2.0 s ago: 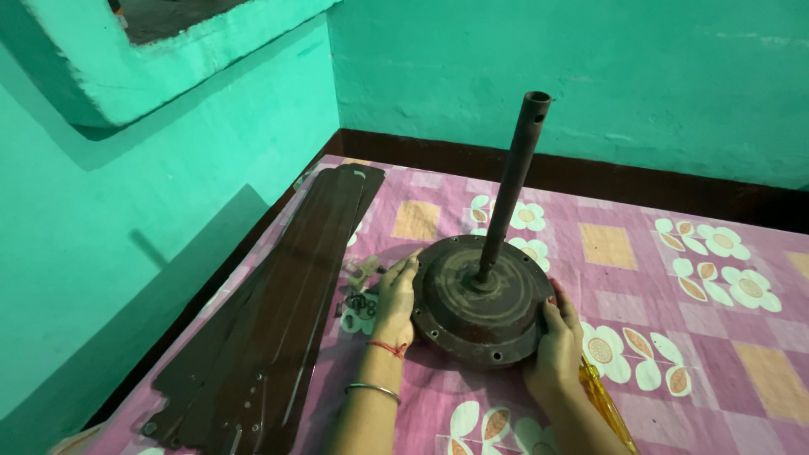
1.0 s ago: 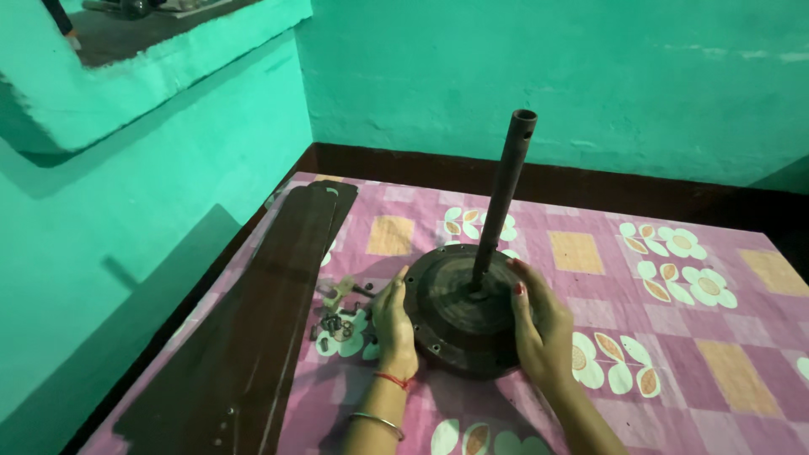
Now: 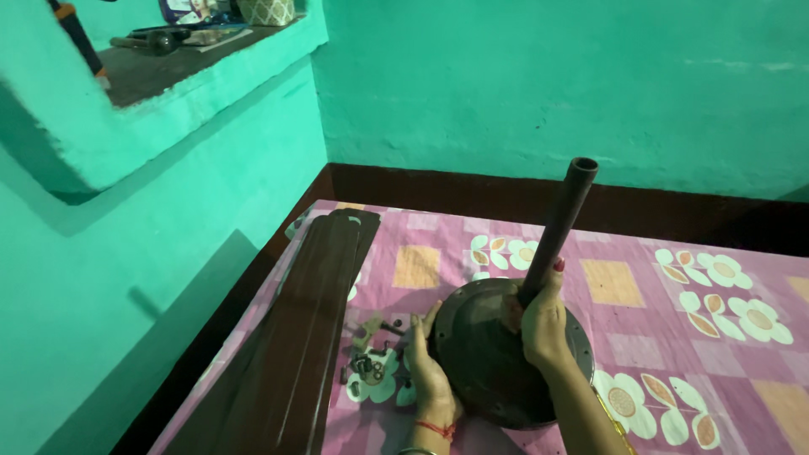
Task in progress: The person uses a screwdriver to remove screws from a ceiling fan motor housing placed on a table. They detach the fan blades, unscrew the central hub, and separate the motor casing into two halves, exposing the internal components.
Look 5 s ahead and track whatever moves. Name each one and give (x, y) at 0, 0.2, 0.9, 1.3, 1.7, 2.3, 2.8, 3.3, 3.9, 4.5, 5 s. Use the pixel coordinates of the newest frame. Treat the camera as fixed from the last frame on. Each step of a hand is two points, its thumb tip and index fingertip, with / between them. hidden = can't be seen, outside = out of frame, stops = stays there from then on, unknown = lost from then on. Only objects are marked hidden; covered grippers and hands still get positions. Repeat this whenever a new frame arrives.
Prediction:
fan motor cover with rod and stator: (512, 339) (513, 339) (516, 336) (564, 339) (611, 359) (633, 367) (673, 348) (676, 344) (696, 342) stops
fan motor casing half with silver ring: (503, 377) (505, 377) (507, 374) (492, 362) (508, 359) (503, 358) (522, 360) stops
left hand: (409, 318)/(442, 302) (408, 319)/(442, 304) (426, 323)/(441, 311) (427, 320)/(443, 309) (431, 319)/(446, 307) (429, 319)/(440, 311) (461, 319)/(459, 302) (676, 318)/(637, 263) (641, 275)/(627, 267) (696, 405)/(768, 318) (721, 415)/(749, 306)
right hand: (561, 269)/(522, 310) (563, 270)/(524, 315) (578, 276)/(531, 312) (714, 275)/(628, 305) (782, 313)/(705, 327) (721, 331)/(713, 339) (777, 324)/(682, 310) (768, 313)/(684, 310) outside/(733, 318) (783, 382)/(717, 345) (786, 380)/(714, 339)

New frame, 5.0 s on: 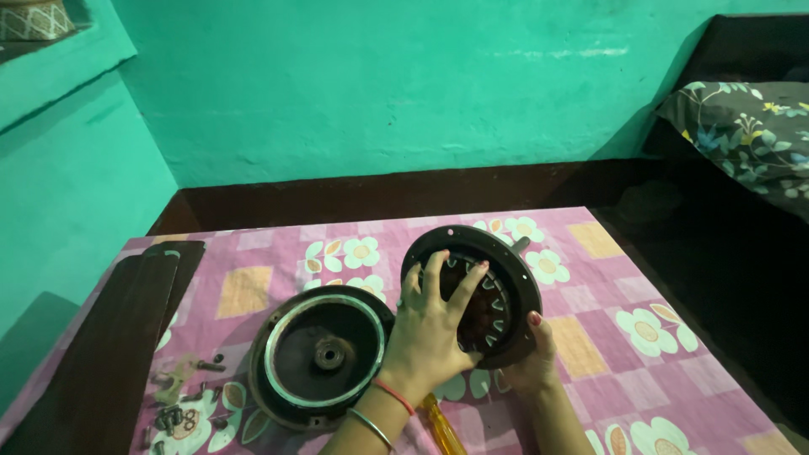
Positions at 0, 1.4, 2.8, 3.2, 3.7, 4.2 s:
fan motor cover with rod and stator: (471, 297) (466, 294) (457, 301) (455, 299) (463, 294) (464, 293)
left hand: (485, 357)/(484, 262) (482, 351)/(477, 267) (477, 359)/(469, 287) (490, 351)/(415, 269) (502, 345)/(428, 262) (438, 324)/(499, 276)
right hand: (534, 312)/(497, 288) (530, 307)/(491, 282) (523, 313)/(489, 290) (536, 300)/(495, 279) (543, 296)/(498, 275) (543, 295)/(500, 274)

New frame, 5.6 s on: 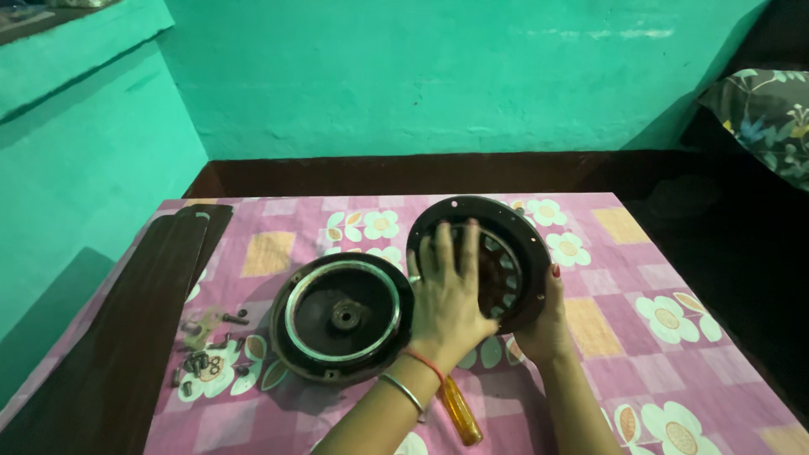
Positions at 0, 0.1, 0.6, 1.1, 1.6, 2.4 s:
left hand: (496, 320)/(468, 224) (466, 292)/(511, 236) (519, 304)/(427, 227) (499, 325)/(461, 219) (465, 290)/(444, 273) (471, 280)/(453, 285)

